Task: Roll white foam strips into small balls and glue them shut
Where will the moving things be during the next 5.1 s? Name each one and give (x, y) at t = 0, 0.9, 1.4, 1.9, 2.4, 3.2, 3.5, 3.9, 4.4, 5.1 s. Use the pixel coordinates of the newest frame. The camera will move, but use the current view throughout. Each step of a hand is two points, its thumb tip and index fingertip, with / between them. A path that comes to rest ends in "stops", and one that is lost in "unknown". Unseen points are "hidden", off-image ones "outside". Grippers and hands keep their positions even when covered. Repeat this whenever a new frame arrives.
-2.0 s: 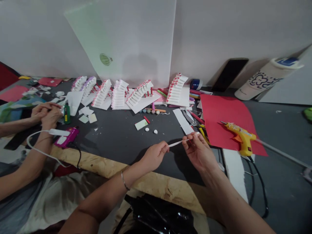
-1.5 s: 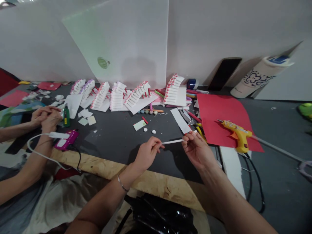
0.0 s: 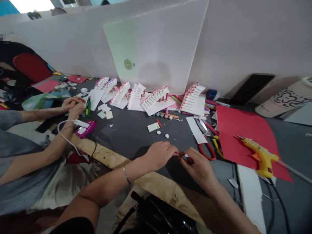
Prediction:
white foam strip: (182, 155) (187, 150) (187, 150) (186, 152) (185, 155) (186, 150) (186, 151) (185, 150) (185, 152) (182, 158)
left hand: (176, 154)/(175, 155) (185, 149)/(185, 151) (185, 148)/(184, 150) (184, 149)/(183, 152) (183, 153)/(180, 154) (183, 149)/(182, 151) (182, 149)/(181, 150) (184, 149)/(181, 151) (187, 151)/(181, 153) (182, 159)/(177, 157)
right hand: (179, 156)/(180, 160) (186, 151)/(184, 154) (186, 150)/(185, 152) (189, 150)/(185, 153) (185, 154)/(183, 156) (186, 151)/(185, 152) (187, 151)/(187, 149) (187, 151)/(185, 153) (187, 153)/(185, 155) (184, 157)/(183, 160)

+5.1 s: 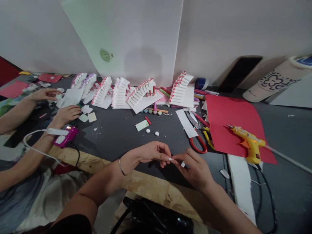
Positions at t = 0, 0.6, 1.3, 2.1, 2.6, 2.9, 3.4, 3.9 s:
white foam strip: (172, 159) (172, 160) (176, 151) (176, 152) (176, 150) (177, 151) (178, 153) (176, 151)
left hand: (171, 162)/(168, 159) (172, 160)/(168, 160) (176, 152)/(172, 151) (178, 154)/(173, 153) (177, 150)/(175, 152) (178, 152)/(176, 152) (177, 152)/(174, 153) (175, 152)/(177, 153)
right hand: (174, 158)/(173, 162) (175, 159)/(172, 159) (177, 152)/(176, 153) (176, 152)/(177, 156) (177, 151)/(177, 154) stops

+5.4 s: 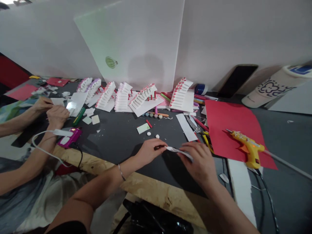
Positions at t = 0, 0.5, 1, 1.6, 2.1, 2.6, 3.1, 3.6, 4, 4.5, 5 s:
white foam strip: (175, 150) (169, 153) (169, 153) (168, 153) (168, 153) (165, 152) (166, 152) (167, 151) (170, 152) (173, 152) (173, 152)
left hand: (166, 148)/(167, 149) (162, 152)/(163, 152) (162, 154)/(163, 154) (164, 156)/(162, 156) (163, 152)/(162, 155) (164, 154)/(163, 155) (164, 154)/(163, 153) (164, 153)/(168, 152) (168, 154)/(169, 153) (172, 152)/(172, 153) (173, 154)/(170, 152)
right hand: (180, 152)/(180, 150) (174, 152)/(174, 153) (174, 154)/(175, 155) (174, 152)/(175, 155) (174, 151)/(174, 151) (168, 153)/(168, 154) (169, 152)/(168, 154) (169, 154)/(167, 155) (173, 154)/(172, 156) stops

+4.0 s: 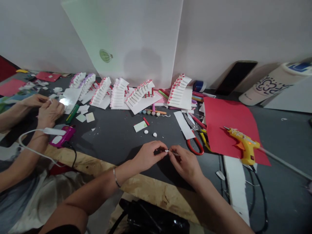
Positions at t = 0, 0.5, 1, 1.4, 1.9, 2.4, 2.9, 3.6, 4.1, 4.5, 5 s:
left hand: (165, 153)/(167, 152) (169, 151)/(169, 151) (170, 152)/(167, 151) (172, 154)/(167, 153) (172, 154)/(170, 155) (172, 154)/(171, 153) (171, 152)/(175, 150) (170, 152)/(174, 149) (173, 151)/(171, 152) (173, 151)/(169, 152) (172, 158)/(169, 157)

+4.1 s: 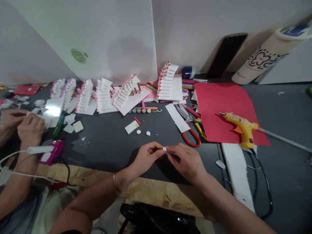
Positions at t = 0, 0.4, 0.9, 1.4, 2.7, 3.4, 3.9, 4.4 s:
white foam strip: (165, 149) (164, 149) (163, 154) (162, 161) (166, 151) (163, 158) (166, 156) (162, 154)
left hand: (166, 151)/(165, 151) (167, 151)/(164, 151) (167, 158)/(164, 157) (162, 164)/(162, 165) (166, 159)/(166, 153) (166, 161)/(162, 160) (164, 157)/(164, 158) (164, 157)/(161, 158)
right hand: (168, 151)/(166, 152) (168, 151)/(164, 152) (167, 156)/(167, 160) (164, 162)/(162, 163) (169, 155)/(167, 154) (166, 160)/(166, 161) stops

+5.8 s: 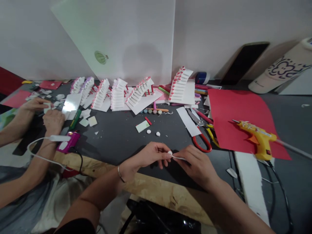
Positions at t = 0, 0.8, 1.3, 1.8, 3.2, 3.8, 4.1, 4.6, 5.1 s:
white foam strip: (171, 155) (173, 158) (173, 155) (171, 161) (172, 159) (171, 152) stops
left hand: (174, 158)/(171, 158) (172, 160)/(171, 161) (174, 157)/(172, 157) (172, 165)/(169, 164) (175, 160)/(170, 161) (174, 154)/(170, 155) (174, 154)/(170, 155) (176, 157)/(172, 155) (176, 156)/(172, 155)

